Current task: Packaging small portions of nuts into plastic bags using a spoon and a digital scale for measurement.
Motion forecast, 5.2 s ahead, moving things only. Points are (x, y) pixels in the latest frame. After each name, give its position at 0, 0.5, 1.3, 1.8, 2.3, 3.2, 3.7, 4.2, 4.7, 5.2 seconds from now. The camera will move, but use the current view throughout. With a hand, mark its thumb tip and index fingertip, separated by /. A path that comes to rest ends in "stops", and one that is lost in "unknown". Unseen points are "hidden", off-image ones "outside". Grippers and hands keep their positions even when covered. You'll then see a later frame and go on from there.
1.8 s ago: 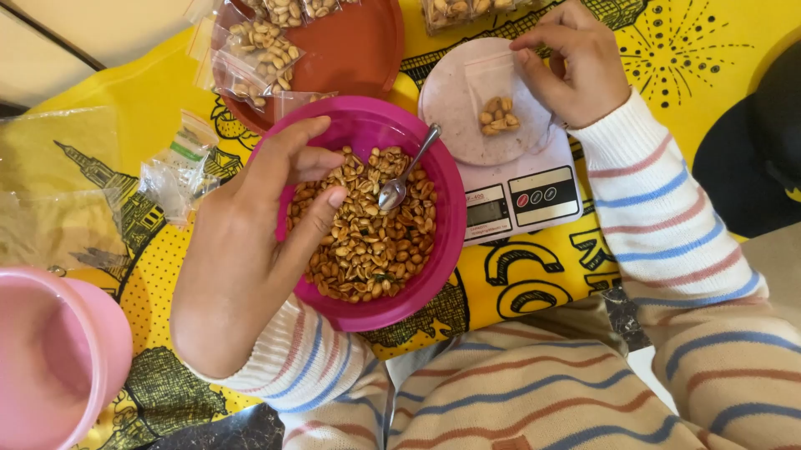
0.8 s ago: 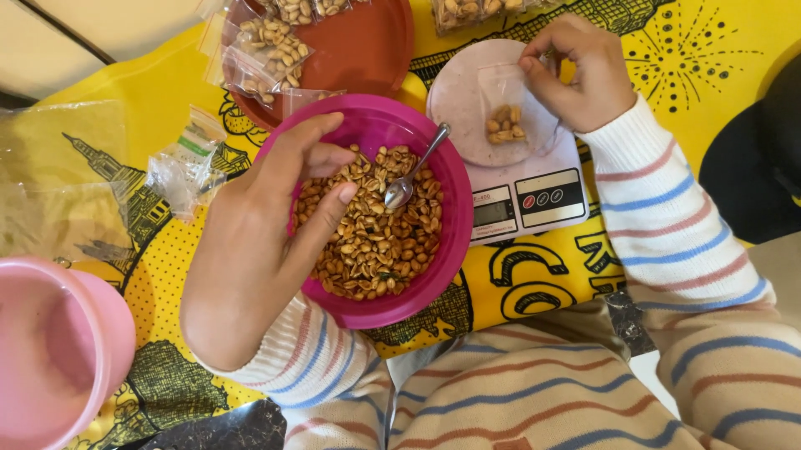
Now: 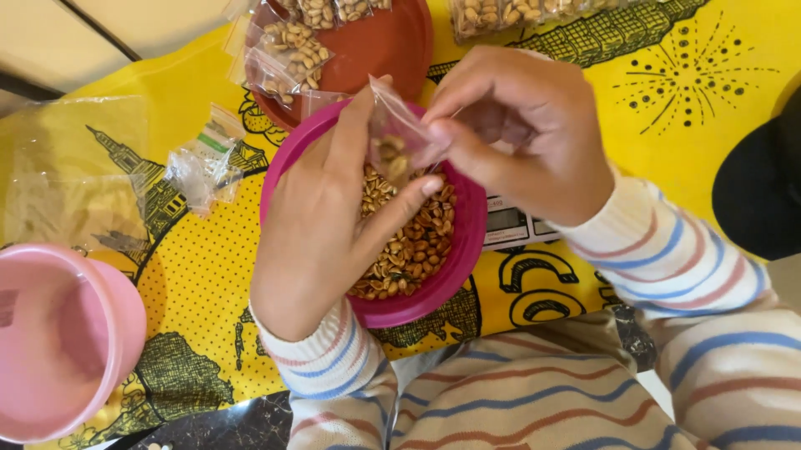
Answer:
small clear zip bag of peanuts: (400, 135) (378, 138) (362, 136) (364, 138) (363, 142) (367, 145) (361, 154) (351, 155) (355, 150) (346, 155)
small metal spoon: (435, 170) (435, 170) (414, 159) (407, 175) (400, 190) (392, 203) (391, 186) (427, 121) (386, 201) (384, 204)
left hand: (438, 181)/(379, 86) (411, 159)/(378, 93) (388, 162)/(366, 92) (387, 164)/(366, 93) (386, 166)/(366, 101) (389, 170)/(371, 103) (378, 171)/(372, 111) (366, 172)/(358, 128) (378, 180)/(346, 98) (378, 178)/(352, 101)
right hand: (431, 121)/(428, 125) (440, 118)/(416, 117) (421, 139)/(420, 132) (404, 149)/(381, 139) (400, 149)/(401, 153) (401, 153)/(411, 162) (405, 121)/(396, 127) (464, 39)/(449, 53) (394, 128)/(395, 140) (389, 137)/(394, 148)

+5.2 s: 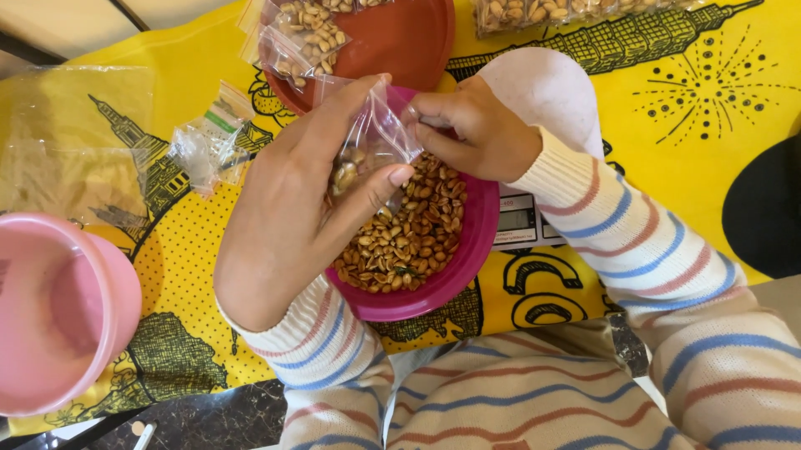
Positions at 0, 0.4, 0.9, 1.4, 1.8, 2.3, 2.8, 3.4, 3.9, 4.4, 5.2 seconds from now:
small clear zip bag of peanuts: (369, 141) (373, 152) (373, 151) (381, 149) (390, 153) (391, 156) (390, 157) (390, 158) (386, 159) (375, 148) (383, 148)
small metal spoon: (397, 195) (398, 187) (437, 108) (499, 50) (495, 83) (492, 94) (488, 99) (493, 93) (496, 88) (503, 57) (441, 157)
left hand: (403, 167)/(382, 84) (400, 168)/(384, 101) (397, 167)/(378, 127) (400, 166)/(380, 127) (411, 174)/(387, 128) (410, 177)/(389, 132) (413, 179)/(391, 130) (412, 179)/(392, 131) (411, 179)/(393, 134) (397, 166)/(386, 148) (415, 176)/(370, 154)
right hand: (407, 127)/(411, 139) (408, 131)/(406, 144) (483, 35)/(465, 51) outside (597, 17)/(565, 22) (589, 34)/(569, 29) (582, 45)/(565, 37) (595, 30)/(572, 24) (605, 9)/(571, 15) outside/(647, 5) (460, 138)/(464, 133)

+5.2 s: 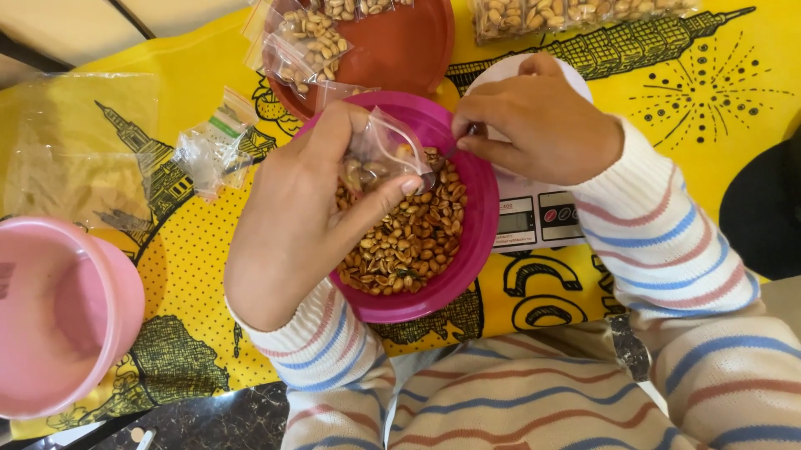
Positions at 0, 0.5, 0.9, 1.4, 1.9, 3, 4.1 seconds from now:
small clear zip bag of peanuts: (383, 153) (407, 159) (427, 160) (437, 166) (441, 171) (541, 102) (541, 102)
small metal spoon: (441, 161) hidden hidden hidden hidden (455, 155) (455, 155)
left hand: (415, 179)/(371, 158) (434, 191)/(396, 146) (434, 187)/(420, 149) (450, 199)/(420, 161) (454, 203)/(433, 137) (408, 190)/(389, 128) (406, 186)/(388, 131)
right hand: (459, 143)/(463, 138) (437, 201)/(449, 173) (463, 137)/(467, 148) (449, 163)/(446, 140) (461, 152)/(449, 150) (567, 84)/(564, 55) (583, 68)/(580, 51)

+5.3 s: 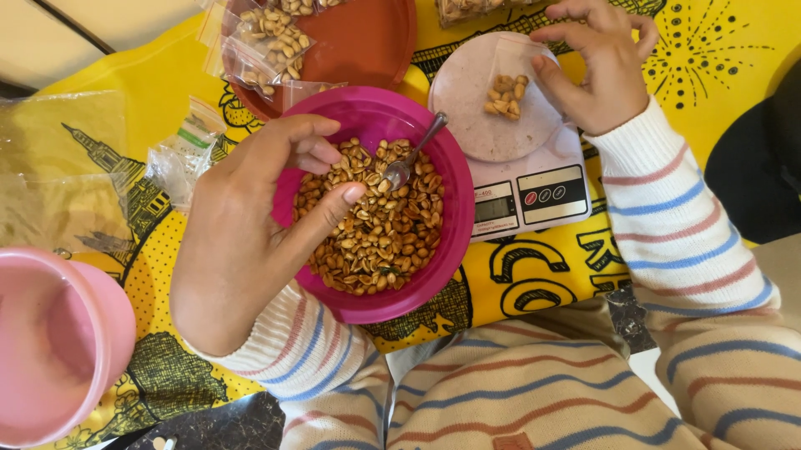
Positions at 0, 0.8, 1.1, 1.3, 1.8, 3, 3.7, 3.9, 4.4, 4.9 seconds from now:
small clear zip bag of peanuts: (509, 81) (503, 96) (485, 100) (453, 124) (377, 169) (387, 178) (387, 177) (388, 177) (388, 178) (394, 180)
left hand: (357, 188)/(333, 132) (358, 184)/(337, 131) (371, 183)/(358, 132) (394, 192)/(376, 132) (376, 167)/(363, 153) (390, 168)/(381, 155) (384, 167)/(381, 156) (384, 167)/(381, 156) (386, 167)/(382, 156) (393, 168)/(382, 165)
right hand: (535, 58)/(533, 39) (538, 60)/(535, 60) (504, 66)/(502, 72) (469, 92)/(468, 95) (407, 154)/(392, 129) (409, 147)/(428, 149) (408, 148)/(424, 147) (409, 148)/(424, 146) (408, 144)/(424, 146) (407, 145)/(419, 160)

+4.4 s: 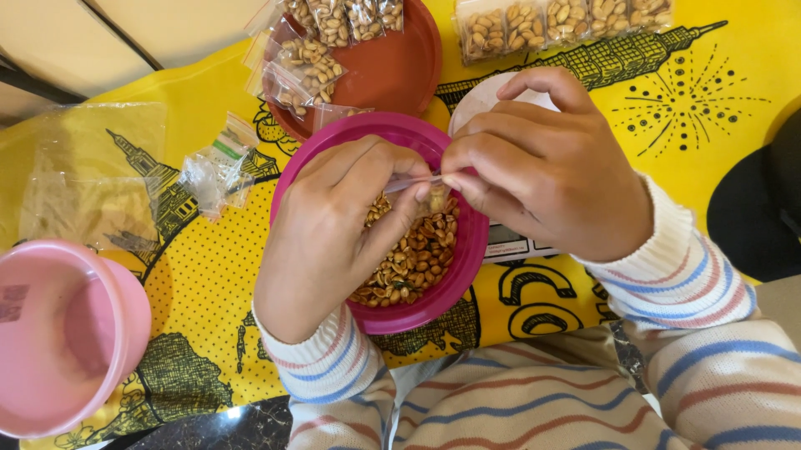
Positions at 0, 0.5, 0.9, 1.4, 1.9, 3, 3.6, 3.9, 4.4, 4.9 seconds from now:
small clear zip bag of peanuts: (423, 195) (429, 198) (429, 198) (429, 197) (427, 199) (423, 193) (432, 195) (432, 194) (429, 186) (440, 197)
left hand: (426, 184)/(422, 175) (431, 186)/(421, 183) (428, 186)/(421, 182) (425, 186)/(422, 185) (426, 186)/(420, 186) (429, 184)/(414, 173) (427, 181)/(420, 176) (427, 181)/(420, 180) (442, 197)/(424, 168) (437, 191)/(425, 175)
right hand: (445, 166)/(458, 169) (446, 167)/(453, 181) (445, 171)/(452, 179) (441, 173)/(449, 180) (442, 174)/(449, 181) (439, 176)/(455, 175) (442, 175)/(445, 178) (447, 173)/(451, 180) (448, 164)/(454, 161) (452, 198)/(458, 187)

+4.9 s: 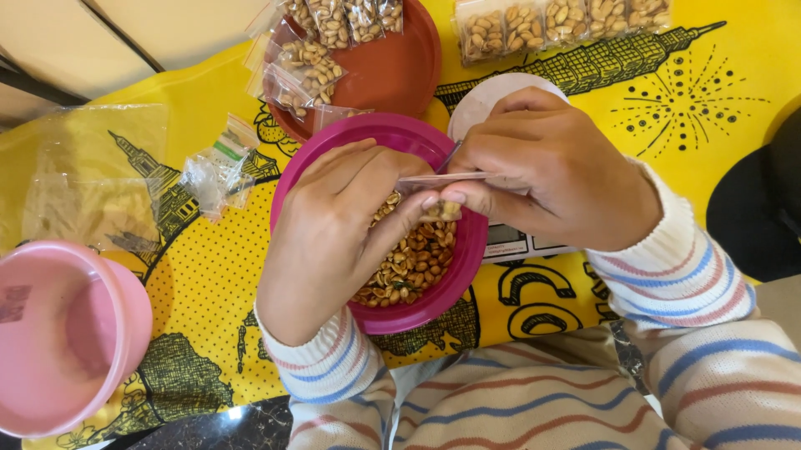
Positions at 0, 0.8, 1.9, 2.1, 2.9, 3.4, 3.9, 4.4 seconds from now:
left hand: (436, 192)/(424, 176) (436, 192)/(427, 175) (431, 185)/(425, 167) (431, 182)/(426, 173) (429, 186)/(423, 189) (424, 185)/(422, 194) (433, 183)/(423, 190) (419, 181)/(413, 179)
right hand: (450, 198)/(457, 188) (447, 191)/(464, 186) (442, 179)/(446, 178) (444, 175)/(447, 177) (445, 174)/(446, 185) (444, 175)/(444, 182) (442, 175)/(446, 183) (436, 203)/(438, 172)

